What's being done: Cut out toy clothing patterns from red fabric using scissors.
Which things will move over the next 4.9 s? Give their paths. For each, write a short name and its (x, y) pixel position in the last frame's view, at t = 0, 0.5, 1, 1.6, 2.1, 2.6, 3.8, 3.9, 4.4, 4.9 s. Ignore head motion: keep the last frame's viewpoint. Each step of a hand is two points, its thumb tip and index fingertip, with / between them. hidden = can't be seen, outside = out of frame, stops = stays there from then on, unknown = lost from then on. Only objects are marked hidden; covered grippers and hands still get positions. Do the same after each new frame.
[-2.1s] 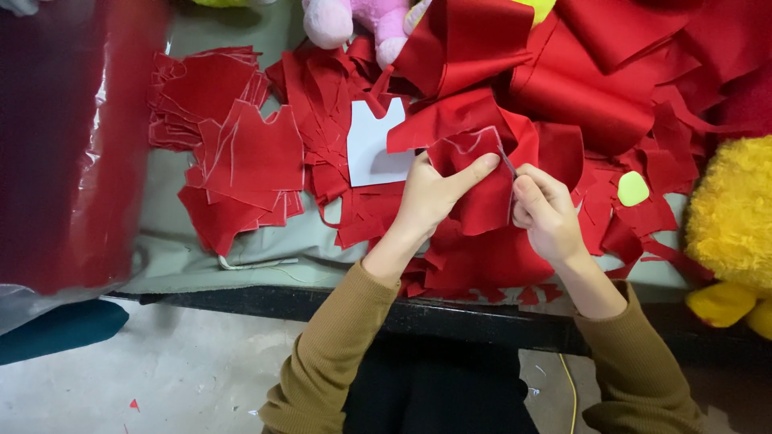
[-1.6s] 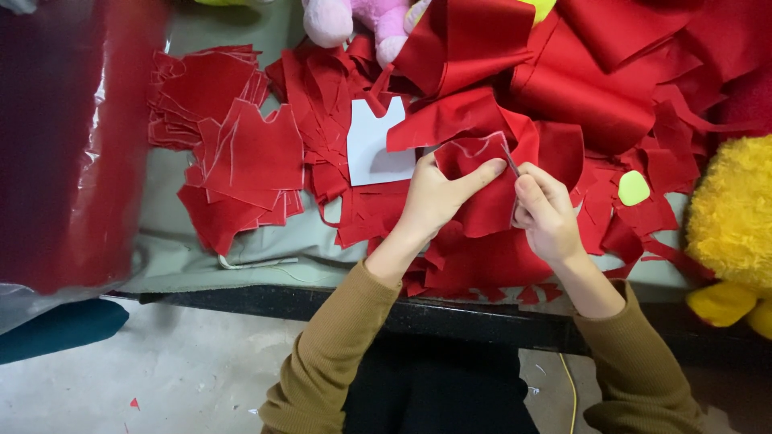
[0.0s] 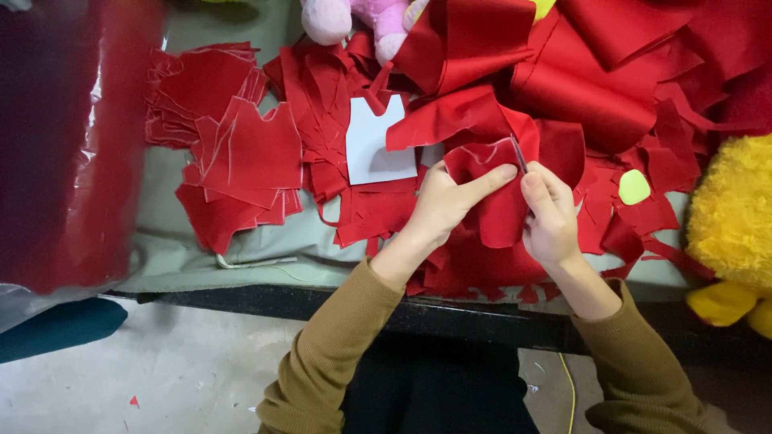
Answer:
black thread snips: (520, 157) (521, 158) (527, 163) (522, 166) (542, 163) (568, 144) (504, 169) stops
small red vest-shaped fabric piece: (492, 192) (493, 193) (488, 188) (488, 195) (479, 210) (508, 116) (464, 117) (464, 120) (465, 118) (470, 131)
left hand: (522, 168)/(502, 163) (521, 169)/(501, 163) (513, 158)/(497, 159) (513, 165)/(502, 162) (497, 185)/(503, 171) (404, 117)/(484, 122) (500, 168)/(477, 128) (501, 170)/(478, 130) stops
right hand: (524, 172)/(519, 201) (526, 173)/(521, 202) (530, 171)/(518, 191) (523, 171)/(510, 191) (513, 171)/(517, 171) (538, 159)/(546, 185) (514, 177)/(498, 200) (515, 176)/(501, 199) (511, 180)/(505, 208) (513, 179)/(511, 212)

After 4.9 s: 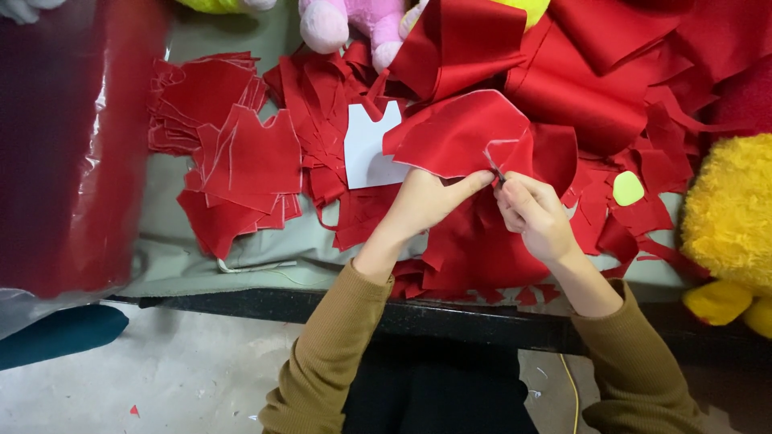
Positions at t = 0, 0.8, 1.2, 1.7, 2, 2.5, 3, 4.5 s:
black thread snips: (498, 175) (501, 175) (502, 175) (505, 174) (505, 172) (508, 173) (510, 171) (525, 166)
small red vest-shaped fabric piece: (466, 135) (470, 137) (474, 141) (477, 141) (477, 141) (481, 143) (482, 145) (486, 150)
left hand: (495, 177)/(474, 138) (499, 182)/(481, 139) (503, 186)/(489, 145) (508, 189)/(494, 150) (508, 190)/(494, 152) (510, 194)/(498, 161) (511, 194)/(498, 155) (500, 175)/(476, 141)
right hand: (508, 182)/(507, 214) (508, 184)/(508, 215) (507, 184)/(509, 215) (511, 183)/(512, 216) (511, 183)/(511, 214) (515, 182)/(514, 213) (517, 181)/(516, 211) (526, 179)/(518, 209)

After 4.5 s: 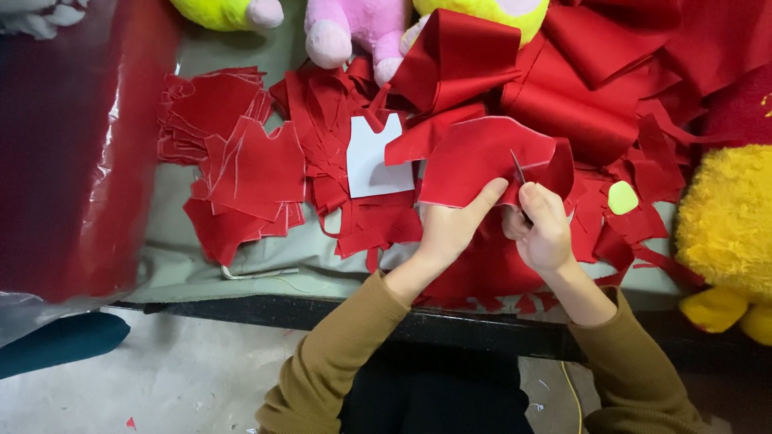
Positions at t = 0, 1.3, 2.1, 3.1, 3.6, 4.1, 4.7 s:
black thread snips: (521, 176) (532, 171) (506, 185) (499, 183) (507, 178) (510, 177) (514, 176)
small red vest-shaped fabric piece: (482, 160) (490, 174) (478, 181) (476, 183) (478, 188) (479, 191) (483, 196)
left hand: (496, 184)/(473, 152) (513, 195)/(493, 170) (486, 182)/(485, 136) (499, 181)/(485, 183) (507, 175)/(491, 183) (508, 173)/(492, 186) (512, 183)/(499, 194)
right hand: (522, 189)/(515, 217) (533, 181)/(525, 217) (512, 196)/(510, 225) (507, 193)/(508, 225) (513, 188)/(511, 222) stops

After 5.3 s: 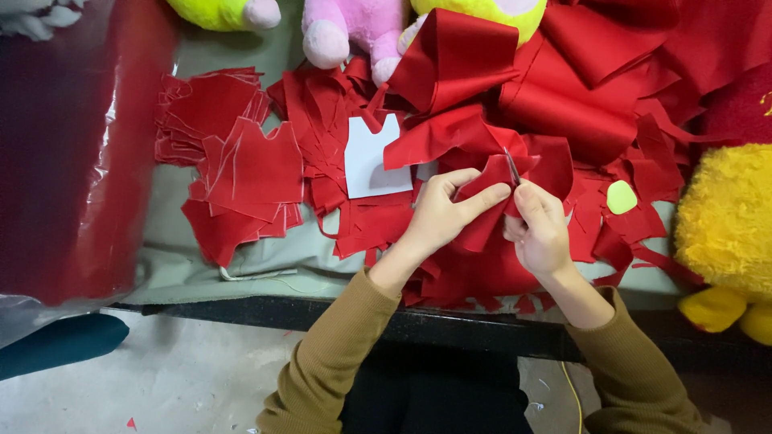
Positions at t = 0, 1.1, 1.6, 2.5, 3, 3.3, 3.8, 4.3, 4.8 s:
black thread snips: (515, 174) (512, 175) (537, 160) (543, 160) (566, 158) (626, 157) (623, 153) (561, 159) (602, 155)
small red vest-shaped fabric piece: (485, 198) (484, 198) (475, 192) (479, 186) (488, 167) (487, 166) (491, 177) (481, 179) (508, 177)
left hand: (510, 188)/(498, 198) (507, 181)/(504, 180) (474, 159)/(474, 160) (471, 156)/(462, 143) (449, 146)/(463, 141) (458, 144)/(470, 140) (461, 160)/(470, 144) (478, 162)/(471, 141) (475, 160)/(462, 119)
right hand: (519, 184)/(515, 219) (519, 185)/(511, 221) (522, 182)/(513, 184) (518, 174)/(516, 173) (536, 161)/(532, 171) (597, 151)/(584, 128) (596, 144)/(576, 149) (511, 171)/(540, 184) (532, 167)/(565, 183)

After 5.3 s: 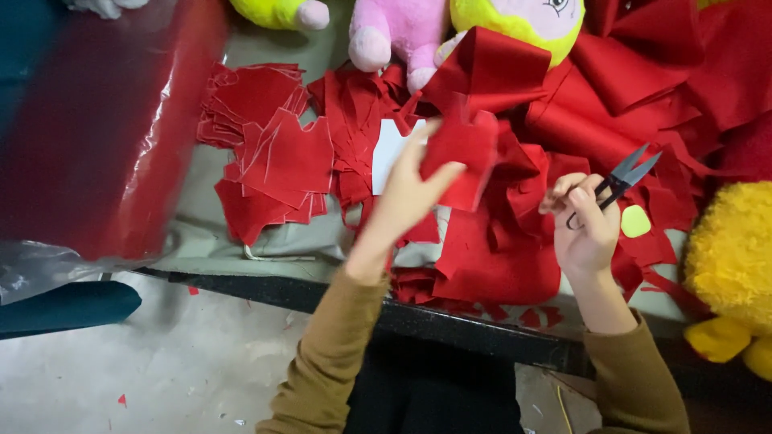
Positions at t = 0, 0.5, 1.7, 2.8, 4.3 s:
black thread snips: (618, 184) (595, 187) (562, 178) (576, 171) (655, 189)
small red vest-shaped fabric piece: (461, 157) (300, 154) stops
long red fabric strip: (513, 159) (513, 159) (513, 144) (518, 174) (541, 156)
left hand: (461, 166)/(439, 121) (306, 147)/(248, 112) (461, 141)/(458, 138) (513, 191)/(515, 186) (473, 167)/(506, 165)
right hand: (575, 189)/(582, 206) (555, 194)/(562, 209) (520, 187)/(558, 181) (532, 192)/(556, 194) (597, 180)/(623, 198)

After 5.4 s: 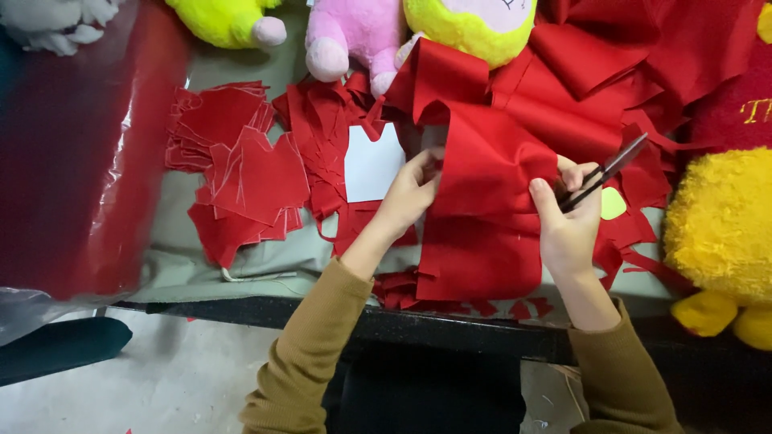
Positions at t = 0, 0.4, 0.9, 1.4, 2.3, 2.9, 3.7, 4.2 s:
black thread snips: (600, 176) (581, 184) (576, 185) (623, 180) (611, 169) (588, 176) (623, 165) (619, 163)
long red fabric strip: (492, 163) (488, 168) (488, 166) (506, 177) (497, 174) (493, 162) (528, 150) (521, 159)
left hand: (456, 170)/(463, 153) (469, 187)/(463, 151) (465, 181)/(459, 152) (466, 192)/(478, 177) (516, 231)/(496, 233) (454, 148)/(461, 147) (472, 158)/(483, 147) (491, 214)/(490, 196)
right hand: (541, 183)/(573, 192) (525, 191)/(558, 198) (534, 192)/(553, 201) (560, 190)/(587, 200) (548, 179)/(580, 190) (547, 181)/(566, 194) (565, 166)/(595, 170) (569, 158)/(596, 170)

